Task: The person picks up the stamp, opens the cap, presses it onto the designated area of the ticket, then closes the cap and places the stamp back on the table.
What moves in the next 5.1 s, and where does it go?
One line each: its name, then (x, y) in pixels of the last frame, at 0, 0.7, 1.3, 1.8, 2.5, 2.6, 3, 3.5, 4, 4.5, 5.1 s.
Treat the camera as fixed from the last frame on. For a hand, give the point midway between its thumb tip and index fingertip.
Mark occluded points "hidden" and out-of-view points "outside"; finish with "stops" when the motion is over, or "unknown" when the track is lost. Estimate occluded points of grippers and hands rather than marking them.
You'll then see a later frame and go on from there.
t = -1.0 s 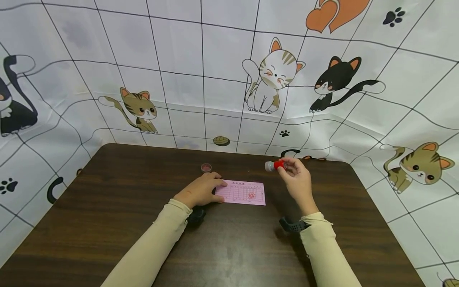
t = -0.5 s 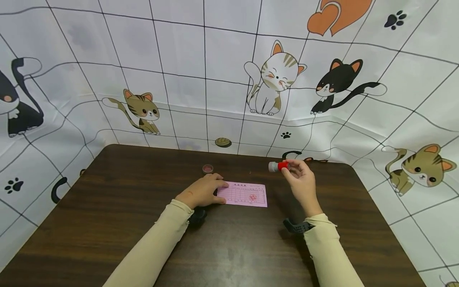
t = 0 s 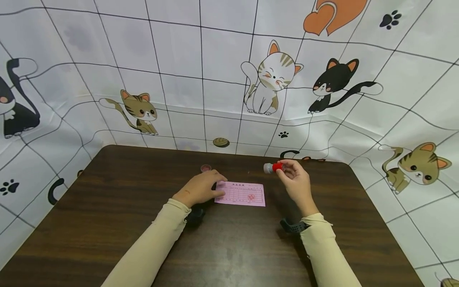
red and grey stamp: (274, 168) (273, 169) (271, 169) (268, 168) (266, 166) (265, 165) (263, 167) (259, 167) (253, 170) (250, 172) (248, 174)
round grey stamp cap: (206, 167) (206, 167) (206, 168) (207, 166) (218, 163) (219, 163) (223, 163) (227, 166) (232, 169) (235, 171) (236, 174)
left hand: (223, 186) (205, 165) (205, 168) (207, 166) (219, 162) (220, 162) (225, 161) (228, 166) (233, 170) (235, 173) (238, 175)
right hand: (275, 166) (274, 167) (272, 168) (270, 167) (268, 165) (268, 164) (266, 165) (262, 167) (255, 171) (251, 173) (249, 174)

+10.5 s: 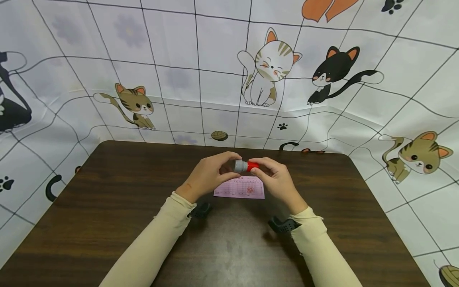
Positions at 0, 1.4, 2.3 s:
red and grey stamp: (249, 167) (263, 165) (276, 162)
round grey stamp cap: (238, 166) (253, 164) (268, 162)
left hand: (237, 168) (225, 181) (228, 186)
right hand: (248, 166) (263, 164) (276, 158)

